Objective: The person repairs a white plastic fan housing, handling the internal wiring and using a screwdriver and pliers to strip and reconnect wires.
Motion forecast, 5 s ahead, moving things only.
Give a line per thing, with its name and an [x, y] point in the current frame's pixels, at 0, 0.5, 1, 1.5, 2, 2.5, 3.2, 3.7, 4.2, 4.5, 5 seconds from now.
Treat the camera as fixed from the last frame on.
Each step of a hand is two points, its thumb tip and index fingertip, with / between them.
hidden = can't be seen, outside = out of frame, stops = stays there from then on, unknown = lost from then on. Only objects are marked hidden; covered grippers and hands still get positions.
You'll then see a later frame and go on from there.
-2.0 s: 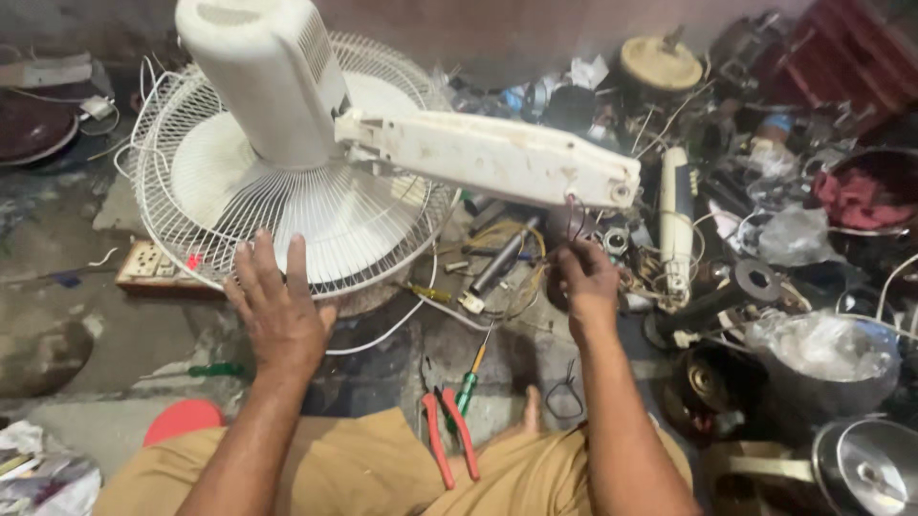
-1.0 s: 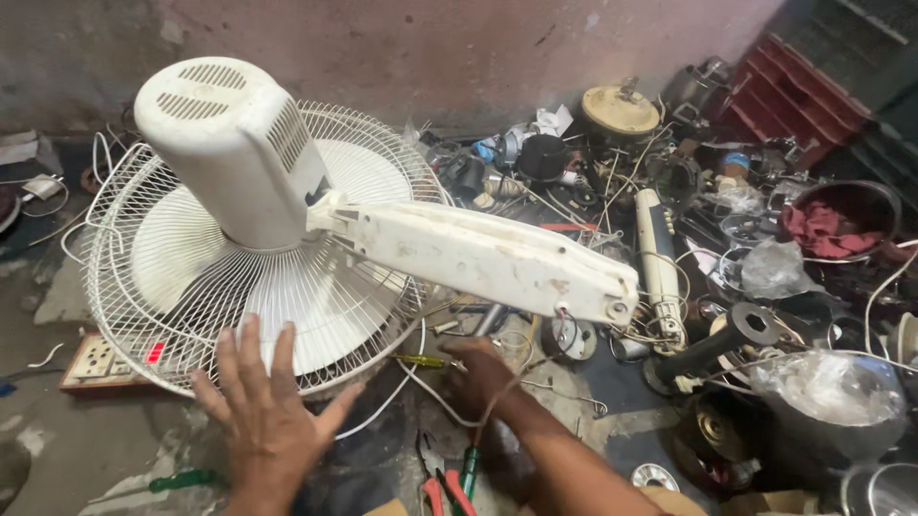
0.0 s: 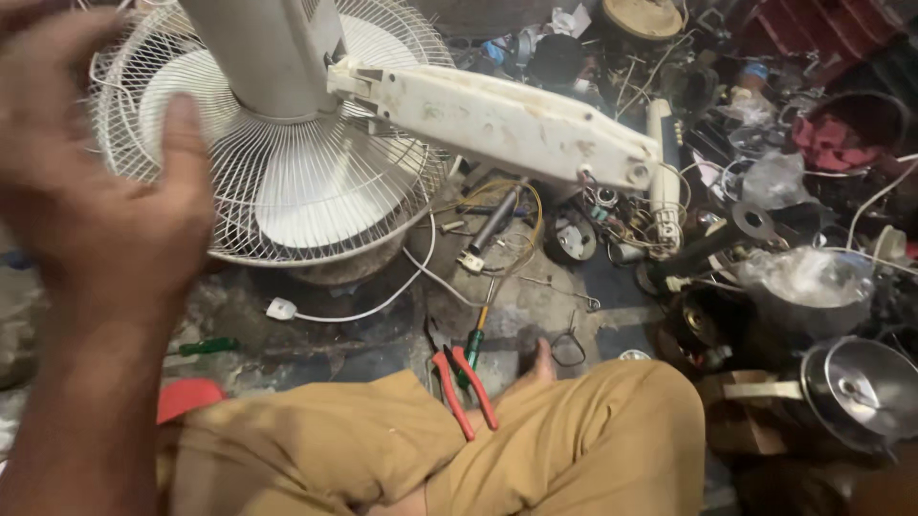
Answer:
white plastic fan: [333, 103] [333, 103] [323, 87] [379, 74] [378, 72] [365, 75] [338, 101] [333, 97] [345, 89] [329, 83] [328, 80]
yellow-handled screwdriver: [768, 166] outside [761, 181] [862, 134] [755, 146] [796, 158] [700, 168] [688, 154] [725, 114] [777, 174] [673, 241]
left hand: [204, 147]/[157, 76] [428, 238]/[411, 172] [563, 183]/[636, 49] [594, 154]/[662, 69] [594, 151]/[658, 66] [577, 163]/[635, 68] [397, 136]/[391, 17] [401, 114]/[404, 65] [416, 112]/[423, 37] [422, 105]/[421, 50] [421, 104]/[421, 46]
right hand: [651, 271]/[657, 269] outside/[903, 150] [762, 195]/[730, 181] [738, 162]/[730, 154] [709, 163]/[686, 158] [732, 172]/[706, 164] [653, 181]/[643, 150] [593, 187]/[632, 119] [627, 150]/[646, 87] [683, 175]/[699, 138] [613, 240]/[615, 218]

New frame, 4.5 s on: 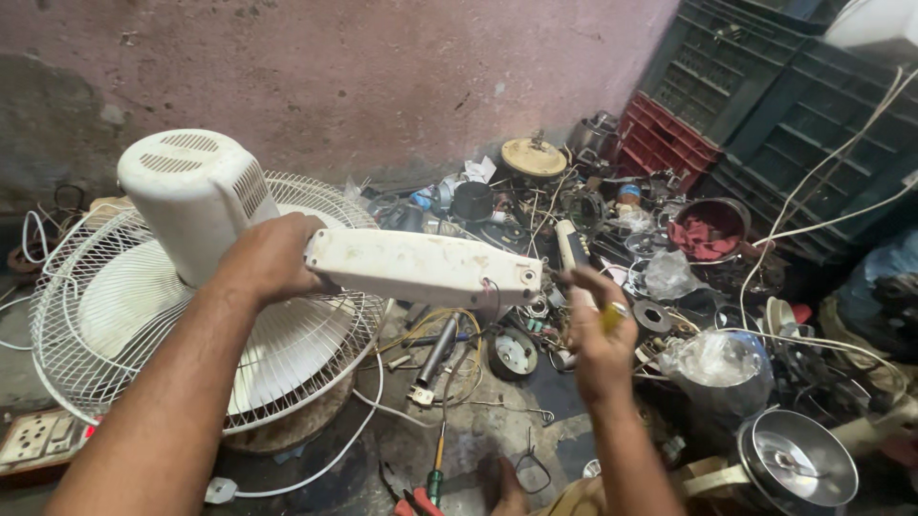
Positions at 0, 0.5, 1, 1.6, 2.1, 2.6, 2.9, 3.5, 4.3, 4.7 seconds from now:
white plastic fan: [258, 272] [263, 270] [265, 266] [251, 264] [249, 264] [249, 265] [251, 263] [258, 264] [281, 264] [264, 267]
yellow-handled screwdriver: [608, 314] [529, 387] [539, 340] [494, 346] [492, 344] [498, 328] [479, 327] [461, 323] [467, 332] [524, 422]
left hand: [333, 289]/[329, 246] [334, 286]/[331, 239] [335, 288]/[330, 235] [322, 285]/[329, 237] [324, 286]/[327, 237] [321, 276]/[323, 226] [323, 276]/[324, 227] [404, 300]/[419, 205] [427, 308]/[466, 231] [439, 286]/[446, 230]
right hand: [560, 312]/[565, 280] [516, 380]/[514, 358] [547, 360]/[547, 331] [506, 353]/[501, 326] [500, 351]/[495, 325] [505, 315]/[495, 305] [486, 310]/[479, 299] [452, 321]/[450, 315] [452, 341]/[447, 337] [533, 437]/[535, 398]

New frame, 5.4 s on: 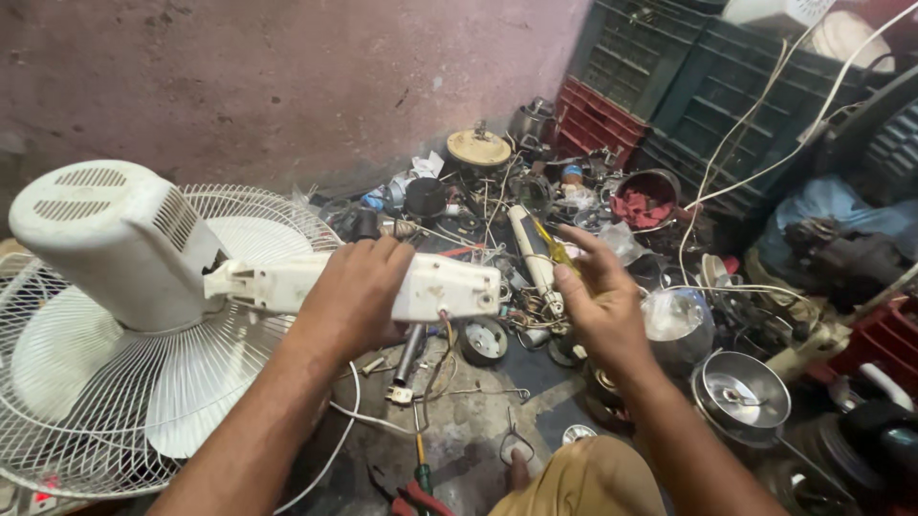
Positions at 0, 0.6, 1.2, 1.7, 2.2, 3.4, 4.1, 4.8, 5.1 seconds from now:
white plastic fan: [212, 304] [228, 300] [218, 314] [206, 318] [227, 316] [257, 309] [266, 319] [216, 318] [210, 322]
yellow-handled screwdriver: [554, 247] [505, 308] hidden hidden [481, 292] [507, 316] [548, 308] [469, 328] [463, 322]
left hand: [407, 322]/[403, 267] [395, 325]/[422, 264] [413, 337]/[426, 270] [416, 352]/[423, 284] [398, 362]/[415, 273] [383, 381]/[420, 302] [426, 349]/[427, 273] [431, 322]/[414, 255] [426, 319]/[416, 257]
right hand: [556, 271]/[561, 238] [484, 276]/[468, 288] [502, 279]/[466, 307] [514, 287]/[452, 301] [506, 305]/[457, 310] [495, 337]/[473, 333] [542, 322]/[542, 299] [468, 343]/[478, 328] [464, 334]/[481, 324]

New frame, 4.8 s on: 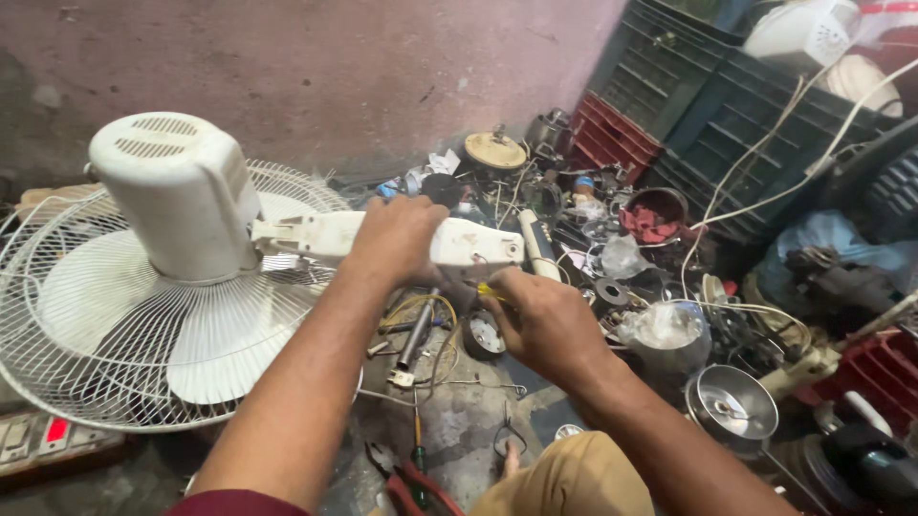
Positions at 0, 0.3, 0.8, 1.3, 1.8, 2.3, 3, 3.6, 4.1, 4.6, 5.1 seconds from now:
white plastic fan: [251, 258] [242, 263] [234, 266] [238, 265] [241, 264] [240, 266] [238, 268] [298, 250] [300, 250] stops
yellow-handled screwdriver: [486, 290] [481, 284] [475, 283] hidden hidden hidden [544, 266] [500, 392] [474, 370] stops
left hand: [445, 289]/[436, 225] [441, 286]/[438, 228] [441, 288]/[440, 224] [443, 292]/[443, 223] [438, 282]/[442, 228] [438, 297]/[440, 229] [441, 302]/[436, 228] [437, 294]/[456, 220] [442, 297]/[454, 217] [438, 327]/[423, 308] [433, 317]/[437, 318]
right hand: [484, 302]/[495, 290] [481, 295]/[498, 287] [486, 296]/[489, 286] [479, 295]/[470, 283] [468, 288]/[460, 279] [457, 295]/[459, 280] [547, 266]/[551, 221] [491, 341]/[488, 332] [464, 305]/[463, 292] [467, 300]/[470, 288] [466, 312]/[471, 287]

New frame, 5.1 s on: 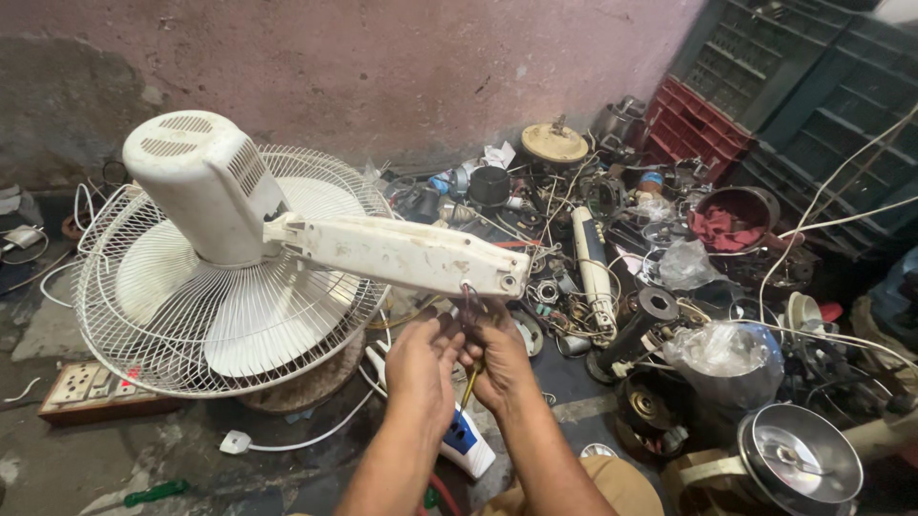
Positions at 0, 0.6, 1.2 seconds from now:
yellow-handled screwdriver: [470, 381] [477, 383] [504, 369]
left hand: [433, 321]/[437, 323] [442, 318]/[451, 313] [392, 342]/[393, 328]
right hand: [469, 320]/[479, 293] [470, 321]/[474, 307] [509, 325]/[503, 317]

